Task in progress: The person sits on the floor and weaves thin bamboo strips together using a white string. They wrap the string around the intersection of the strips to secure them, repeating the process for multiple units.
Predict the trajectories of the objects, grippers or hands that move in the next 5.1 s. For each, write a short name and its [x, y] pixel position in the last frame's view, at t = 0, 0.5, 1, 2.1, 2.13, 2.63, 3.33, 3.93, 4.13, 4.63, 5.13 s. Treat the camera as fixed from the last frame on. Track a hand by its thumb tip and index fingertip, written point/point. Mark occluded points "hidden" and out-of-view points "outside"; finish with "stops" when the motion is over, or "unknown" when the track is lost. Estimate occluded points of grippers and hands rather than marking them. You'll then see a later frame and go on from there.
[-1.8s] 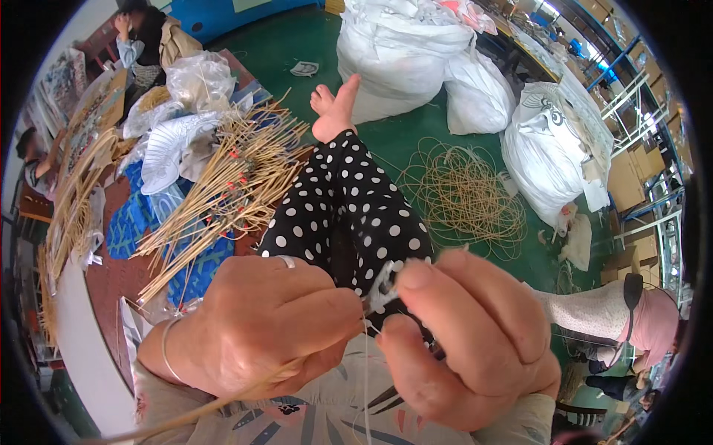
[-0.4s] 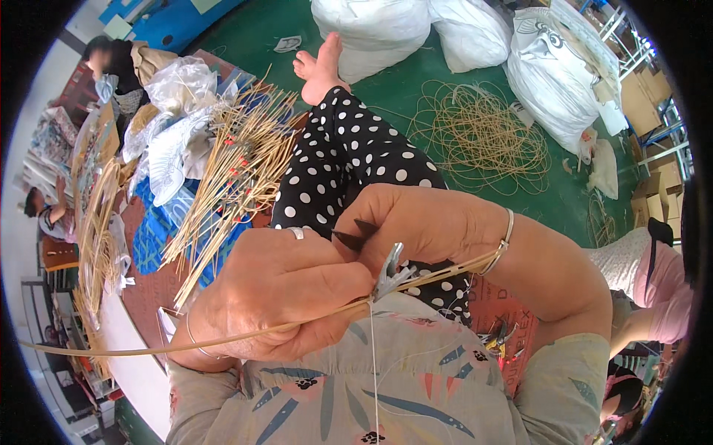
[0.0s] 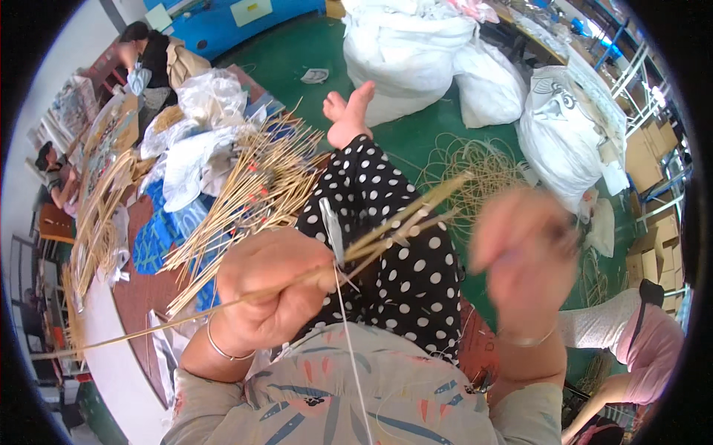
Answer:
bent bamboo strip frame: [329, 270] [364, 331] [355, 267] [344, 330] [347, 313] [339, 247] [337, 247] [317, 236] [315, 246] [309, 262] [310, 259]
white string: [351, 350] [420, 355] [383, 340] [367, 381] [373, 382] [365, 350] [358, 357] hidden hidden hidden hidden
purple-handled thread snips: [551, 236] hidden hidden hidden hidden [394, 291] [372, 257] [425, 231] [440, 246] [430, 251] [414, 264]
silver metal clip: [332, 231] [355, 282] [358, 229] [337, 302] [335, 286] [329, 215] [317, 220] [296, 213] [292, 223] [269, 238] [261, 237]
silver metal clip: hidden hidden hidden hidden hidden hidden [408, 183] [400, 185] [401, 219] [379, 246] [375, 259]
left hand: [330, 274]/[327, 271] [352, 330]/[347, 316] [350, 259]/[352, 260] [340, 331]/[334, 325] [340, 318]/[336, 312] [340, 250]/[341, 242] [342, 268]/[339, 242] [306, 262]/[321, 236] [284, 267]/[313, 247] [264, 294]/[292, 256] [354, 268]/[355, 247]
right hand: [509, 249]/[508, 252] [402, 394]/[400, 372] [368, 257]/[377, 255] [354, 337]/[359, 322] [354, 321]/[360, 308] [354, 283]/[366, 269] [358, 263]/[379, 236] [406, 245]/[418, 217] [443, 244]/[427, 192] [394, 252]/[381, 231] [372, 258]/[369, 247]

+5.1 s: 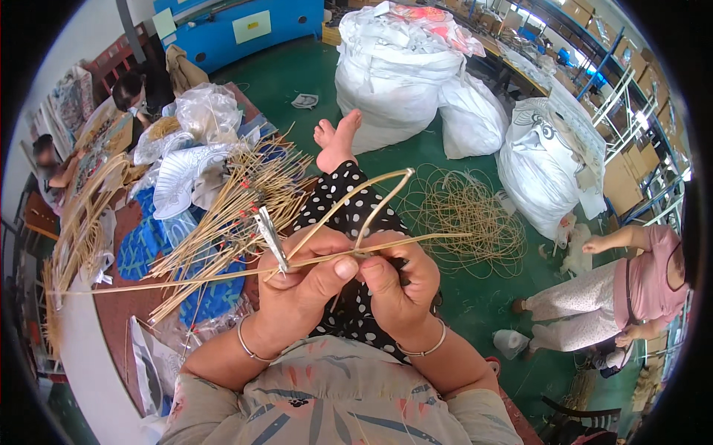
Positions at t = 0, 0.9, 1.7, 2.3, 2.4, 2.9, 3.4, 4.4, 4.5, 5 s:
bent bamboo strip frame: [312, 260] [306, 275] [302, 274] [293, 262] [298, 263] [301, 263] [306, 267] [304, 258] [318, 272] [310, 381]
purple-handled thread snips: [399, 267] hidden hidden [394, 285] [396, 285] hidden hidden hidden hidden hidden
silver metal clip: [271, 238] [254, 246] [257, 245] [252, 232] [256, 232] [264, 233] [267, 238] [271, 219] [290, 226] [372, 374]
silver metal clip: [367, 262] [360, 280] [360, 277] [354, 274] [356, 275] [357, 273] [358, 272] [352, 281] [363, 301] hidden
left hand: [350, 268]/[350, 252] [340, 290]/[336, 260] [331, 283]/[338, 269] [324, 271]/[331, 263] [325, 272]/[333, 263] [321, 265]/[341, 276] [334, 272]/[347, 269] [330, 270]/[346, 261] [345, 284]/[359, 281] [376, 400]/[391, 382]
right hand: [364, 261]/[362, 252] [359, 288]/[366, 267] [358, 288]/[366, 269] [367, 292]/[362, 261] [367, 292]/[359, 260] [360, 280]/[358, 267] [359, 282]/[357, 278] [409, 253]/[404, 249] [410, 259]/[403, 251] [459, 410]/[438, 404]

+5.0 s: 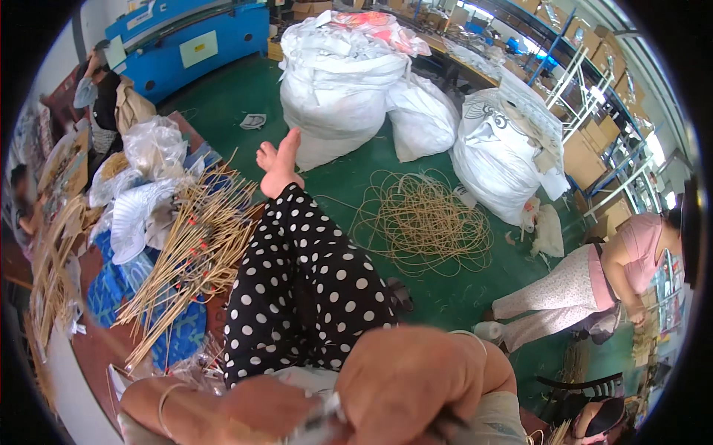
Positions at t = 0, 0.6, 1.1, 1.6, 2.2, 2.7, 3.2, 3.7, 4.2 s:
bent bamboo strip frame: [256, 432] [266, 421] [265, 367] [247, 386] [305, 413] [266, 376] [272, 404] [298, 399] [270, 371]
white string: hidden hidden [347, 420] [329, 418] [344, 432] [330, 421] [332, 431] [334, 424] [327, 427]
purple-handled thread snips: hidden hidden [370, 319] [360, 330] [407, 325] [456, 316] [429, 376] [398, 400] [455, 315]
silver metal clip: [317, 421] [303, 404] [229, 315] [172, 361] [278, 407] [247, 329] [233, 388] [277, 399] [255, 328]
left hand: outside/[338, 427] outside/[350, 434] [315, 398]/[328, 357] [306, 394]/[305, 360] [322, 396]/[323, 364] [307, 401]/[313, 375] [312, 391]/[314, 370] [313, 380]/[309, 355] [312, 390]/[313, 371]
right hand: outside [375, 392]/[374, 366] [328, 358]/[325, 351] [315, 367]/[307, 342] [329, 416]/[324, 383] [433, 353]/[412, 283] [354, 381]/[363, 357] [329, 398]/[328, 380] [409, 352]/[397, 322]

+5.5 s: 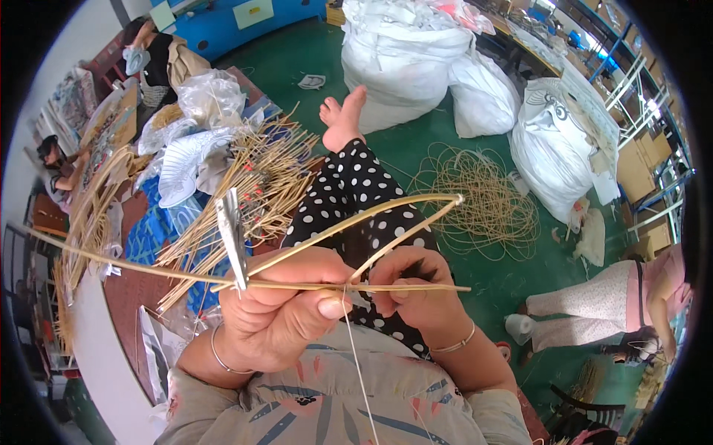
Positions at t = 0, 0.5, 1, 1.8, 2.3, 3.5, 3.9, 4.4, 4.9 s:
bent bamboo strip frame: [295, 286] [206, 267] [311, 239] [362, 364] [323, 262] [350, 374] [326, 253] [295, 245] [317, 271]
white string: [359, 367] [278, 376] [310, 384] [382, 395] [362, 342] [395, 396] [361, 340] [349, 340] [376, 353]
purple-handled thread snips: hidden hidden hidden hidden hidden hidden hidden [372, 332] [402, 265]
silver metal clip: [232, 239] [254, 229] [271, 222] [274, 257] [277, 278] hidden [305, 242] [247, 226] [267, 257]
silver metal clip: hidden hidden [363, 237] [351, 313] hidden [352, 317] [349, 278] [347, 239] [344, 235]
left hand: [340, 306]/[347, 280] [176, 282]/[180, 257] [342, 238]/[339, 219] [339, 375]/[325, 348] [353, 252]/[356, 246] [365, 360]/[357, 330] [349, 241]/[353, 229] [345, 267]/[339, 225] [378, 308]/[370, 243]
right hand: [386, 296]/[376, 289] outside [366, 358]/[373, 334] [373, 353]/[384, 324] [357, 244]/[360, 246] [375, 352]/[380, 337] [360, 235]/[368, 233] [360, 360]/[350, 353] [375, 286]/[403, 252]

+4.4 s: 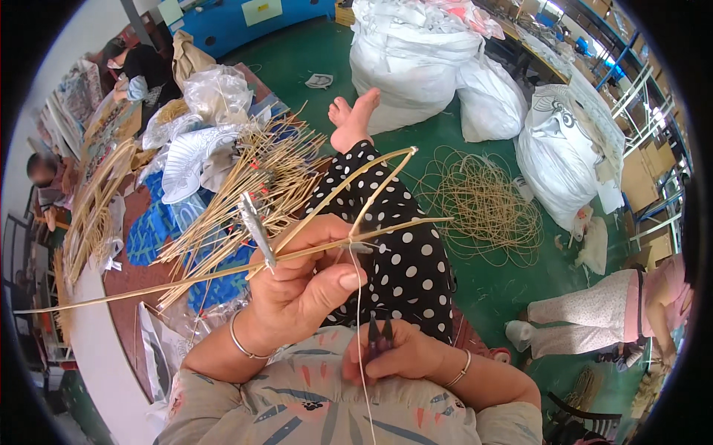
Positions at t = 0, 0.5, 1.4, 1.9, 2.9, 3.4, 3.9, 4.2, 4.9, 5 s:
bent bamboo strip frame: [306, 251] [333, 284] [289, 229] [285, 244] [176, 209] [213, 259] [255, 260] [237, 269] [128, 369] [133, 366]
white string: [361, 350] [386, 363] hidden hidden hidden hidden hidden hidden hidden hidden
purple-handled thread snips: [380, 339] [414, 274] [429, 258] [394, 244] [342, 223] [235, 232] hidden hidden hidden hidden
silver metal clip: [256, 230] [277, 264] [263, 202] [260, 213] [191, 201] [219, 246] [266, 261] [260, 206] hidden hidden
silver metal clip: [361, 247] [358, 242] [353, 234] [355, 244] hidden hidden hidden hidden hidden hidden
left hand: [359, 276]/[353, 231] [391, 319]/[385, 252] [325, 239]/[339, 211] [324, 239]/[350, 231] [216, 199]/[238, 192] [266, 267]/[267, 258] [287, 293]/[290, 291] [270, 291]/[277, 288] [139, 341]/[144, 347] [151, 343]/[148, 351]
right hand: [366, 367]/[356, 360] [386, 295]/[416, 261] [403, 259]/[419, 237] [355, 262]/[351, 251] [338, 209]/[330, 215] [227, 243]/[230, 228] [266, 255]/[270, 240] [261, 204]/[268, 205] [330, 241]/[328, 235] [343, 236]/[342, 233]

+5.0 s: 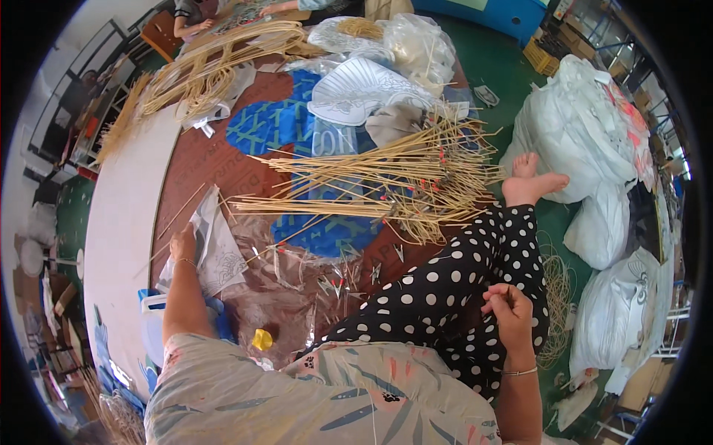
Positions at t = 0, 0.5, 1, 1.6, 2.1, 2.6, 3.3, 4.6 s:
bent bamboo strip frame: hidden [368, 213] [367, 209] [387, 208] [501, 271] [534, 321] [544, 329] [545, 348]
purple-handled thread snips: hidden hidden hidden hidden [563, 322] [573, 361] [579, 364] hidden
left hand: [196, 225]/[187, 229] [368, 213]/[366, 208] [370, 220]/[369, 217] [388, 213]/[386, 209] [485, 278]/[488, 273] [512, 318]/[518, 317] [531, 359]/[543, 328] [543, 362]/[540, 353]
right hand: [491, 297]/[489, 291] [475, 312]/[474, 307] [472, 317]/[472, 312] [473, 318]/[472, 313] [551, 317]/[553, 295] [565, 367]/[564, 335] [570, 356]/[570, 339] outside

